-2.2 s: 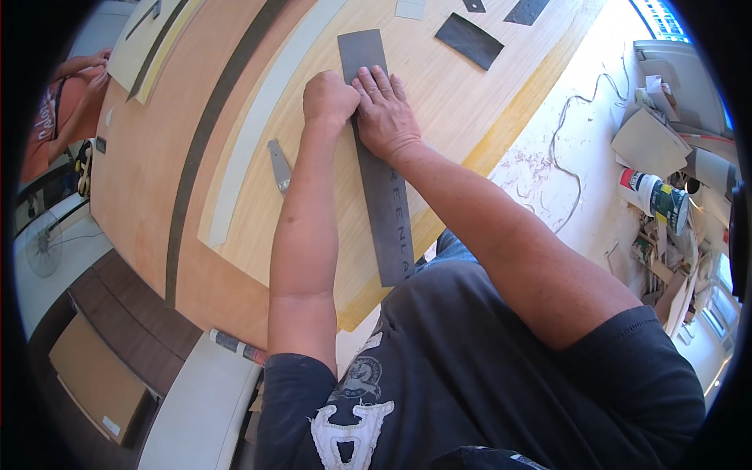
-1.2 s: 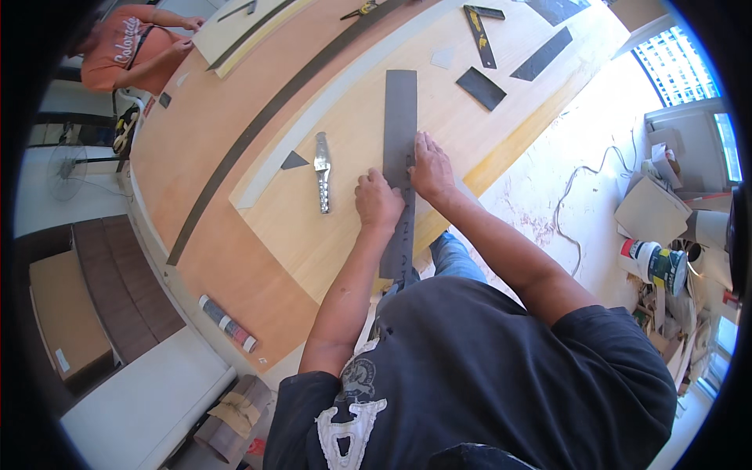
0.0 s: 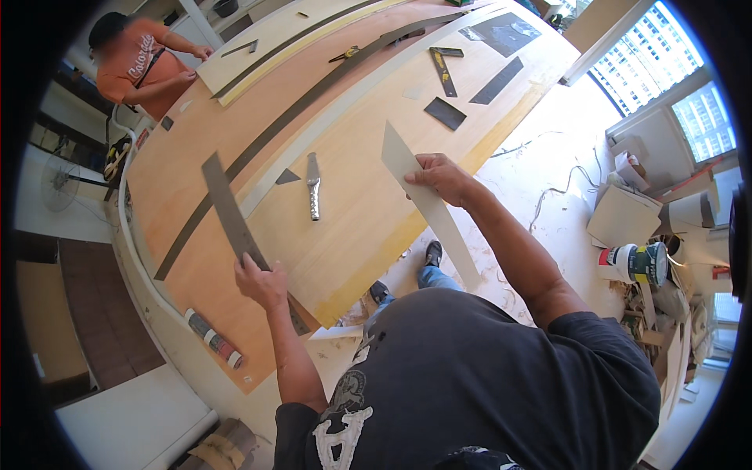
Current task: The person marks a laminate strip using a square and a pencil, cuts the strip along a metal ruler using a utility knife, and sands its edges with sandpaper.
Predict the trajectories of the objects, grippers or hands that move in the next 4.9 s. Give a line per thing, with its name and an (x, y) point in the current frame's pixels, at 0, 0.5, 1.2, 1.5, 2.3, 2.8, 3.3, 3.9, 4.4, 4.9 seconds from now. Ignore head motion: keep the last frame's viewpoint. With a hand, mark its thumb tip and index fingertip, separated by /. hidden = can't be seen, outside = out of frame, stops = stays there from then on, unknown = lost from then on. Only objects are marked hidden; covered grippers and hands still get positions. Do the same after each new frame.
light laminate strip with mitred ends: (428, 202) (488, 227) (571, 221) (579, 184) (571, 157) (585, 158) (591, 167) stops
dark folded sandpaper: (445, 113) (445, 113) (445, 113) (450, 119) (453, 115) (535, 99) (576, 99) (573, 106) (579, 100) (573, 98)
left hand: (270, 260)/(244, 250) (455, 207)/(454, 206) (450, 137)/(450, 120) (437, 133)/(452, 110) (450, 133)/(444, 112) (527, 96)/(530, 102) (572, 101)/(573, 103) (574, 112)/(568, 111) (582, 105)/(572, 99) (577, 104)/(565, 98)
right hand: (406, 174)/(400, 171) (468, 219)/(460, 205) (559, 185)/(560, 160) (569, 161)/(559, 141) (547, 112)/(554, 101) (560, 118)/(561, 97) (569, 123)/(571, 104) (571, 116)/(572, 104) (573, 114)/(573, 101) (570, 118)/(568, 105)

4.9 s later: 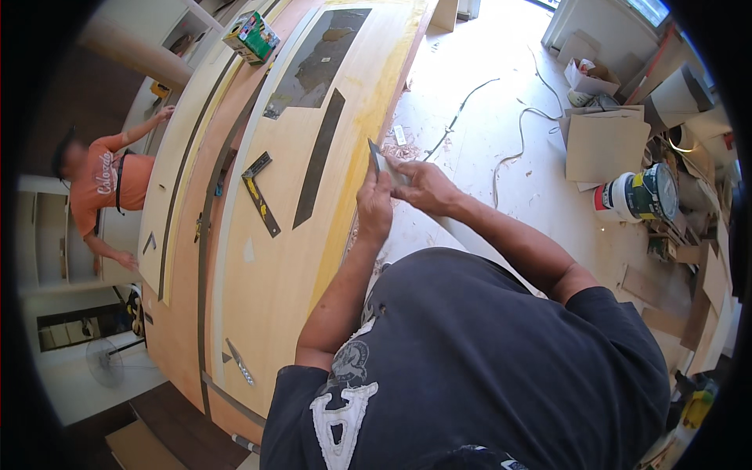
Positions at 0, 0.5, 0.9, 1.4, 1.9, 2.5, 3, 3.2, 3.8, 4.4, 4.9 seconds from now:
light laminate strip with mitred ends: (459, 231) (464, 225) (460, 232) (468, 228) (461, 237) (455, 241) (453, 240) (460, 234) (459, 242) (459, 240) (453, 250)
dark folded sandpaper: (375, 162) (389, 179) (381, 159) (395, 165) (384, 161) (379, 165) (378, 175) (389, 181) (345, 152) (380, 180) (341, 161)
left hand: (385, 167)/(380, 150) (397, 180)/(389, 160) (388, 160)/(380, 142) (395, 168)/(392, 150) (396, 170)/(393, 152) (386, 164)/(382, 147) (384, 179)/(375, 154) (398, 189)/(381, 160) (351, 157)/(356, 149) (394, 186)/(378, 161) (350, 167)/(346, 155)
right hand: (393, 186)/(392, 152) (399, 176)/(400, 145) (394, 184)/(398, 153) (401, 173)/(409, 140) (396, 187)/(401, 153) (394, 193)/(397, 160) (393, 193)/(393, 159) (397, 181)/(398, 148) (393, 195)/(395, 159) (392, 192)/(395, 158) (386, 213)/(385, 178)

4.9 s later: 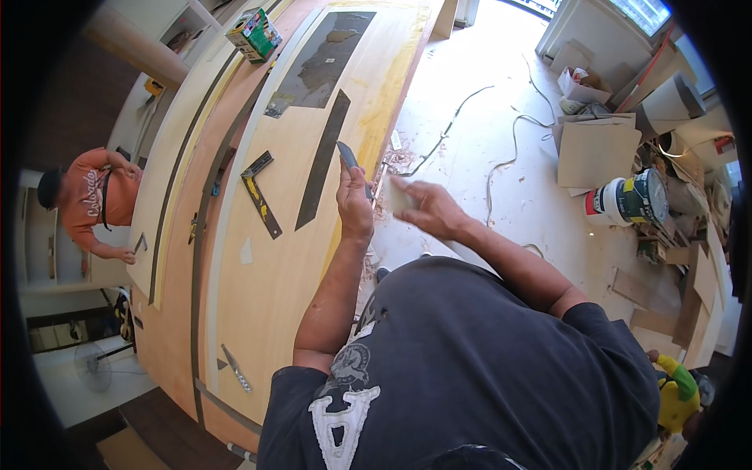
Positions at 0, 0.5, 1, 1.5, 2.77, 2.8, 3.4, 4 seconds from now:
dark folded sandpaper: (349, 161) (397, 180) (394, 179) (385, 184) (357, 182) (349, 177) (378, 201) (338, 176)
left hand: (359, 167)/(353, 155) (410, 191)/(394, 165) (407, 187)/(393, 165) (404, 187)/(386, 164) (376, 184)/(367, 166) (364, 178)/(360, 163) (401, 205)/(381, 175) (357, 176)/(351, 162)
right hand: (396, 214)/(394, 179) (406, 186)/(410, 154) (400, 192)/(407, 157) (404, 189)/(406, 154) (397, 222)/(392, 187) (395, 231)/(387, 195) (398, 204)/(400, 169) (394, 220)/(392, 180)

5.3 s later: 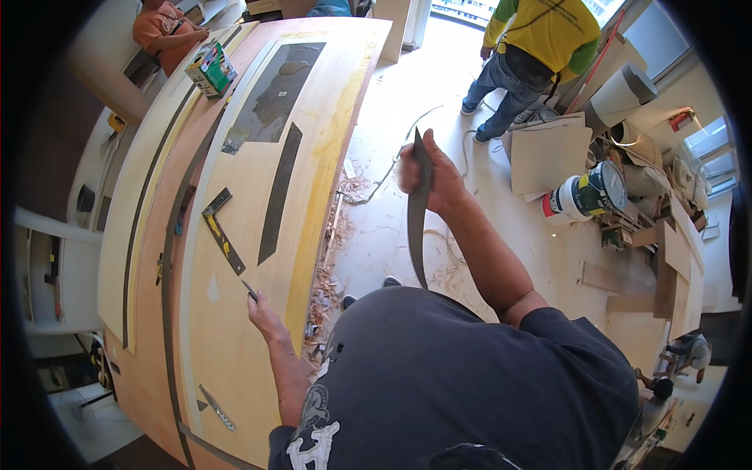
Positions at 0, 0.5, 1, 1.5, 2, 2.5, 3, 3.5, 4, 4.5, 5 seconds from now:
light laminate strip with mitred ends: (416, 217) (442, 246) (447, 267) (428, 256) (408, 229) (345, 196) (345, 212) (207, 341) (234, 362) (263, 439) outside
dark folded sandpaper: (250, 290) (303, 234) (385, 235) (373, 228) (237, 306) (241, 312) stops
left hand: (257, 288)/(256, 285) (318, 243)/(298, 220) (361, 257)/(384, 233) (351, 255)/(370, 226) (259, 293)/(229, 301) (383, 286)/(344, 235) (321, 281)/(320, 277) (240, 346)/(243, 344) (253, 365)/(256, 365) (279, 440)/(281, 437) outside
right hand: (432, 127)/(409, 152) (394, 175)/(394, 177) (390, 203)/(382, 200) (392, 212)/(384, 210) (388, 172)/(386, 183) (390, 56)/(376, 72) (431, 76)/(429, 84) (439, 259)/(441, 257) (415, 266)/(424, 267) (387, 259)/(397, 258) (380, 293)/(390, 289)

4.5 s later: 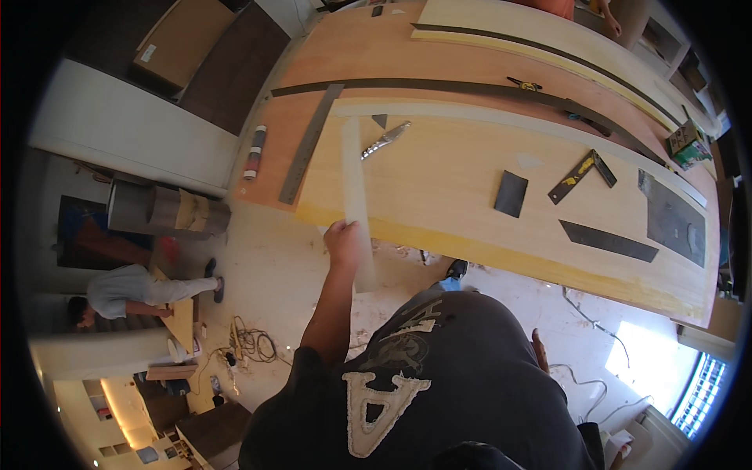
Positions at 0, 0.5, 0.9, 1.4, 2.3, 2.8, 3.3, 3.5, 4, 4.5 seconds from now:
light laminate strip with mitred ends: (355, 202) (292, 183) (287, 160) (280, 161) stops
dark triangular laminate offcut: (381, 120) (381, 120) (381, 120) (377, 129) (371, 143) (368, 145) (363, 142) (362, 151) (387, 180) (404, 265)
small light laminate offcut: (530, 162) (530, 162) (530, 162) (530, 162) (530, 162) (525, 163) (532, 173) (531, 174) (449, 225) (415, 272)
left hand: (355, 221)/(357, 222) (288, 185)/(287, 188) (284, 164)/(278, 166) (383, 133)/(392, 120) (363, 144)/(364, 135) (366, 147)/(374, 135) (365, 146)/(361, 140) (366, 149)/(358, 143) (390, 171)/(391, 170) (415, 251)/(416, 246)
right hand: (529, 332)/(527, 339) (502, 326)/(501, 334) (471, 331)/(472, 340) (454, 336)/(455, 344) (520, 205)/(535, 198) (528, 172)/(529, 155) (527, 178)/(541, 169) (529, 171)/(538, 170) (460, 218)/(460, 219) (421, 263)/(424, 260)

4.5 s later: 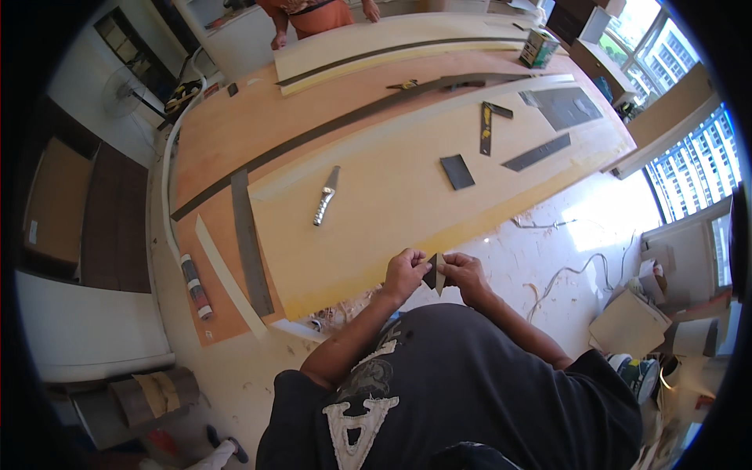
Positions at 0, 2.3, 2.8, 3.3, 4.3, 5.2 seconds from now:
left hand: (427, 258)/(423, 255) (388, 328)/(380, 322) (394, 332)/(384, 327) (393, 332)/(384, 327) (543, 339)/(543, 336) (544, 339)/(539, 335)

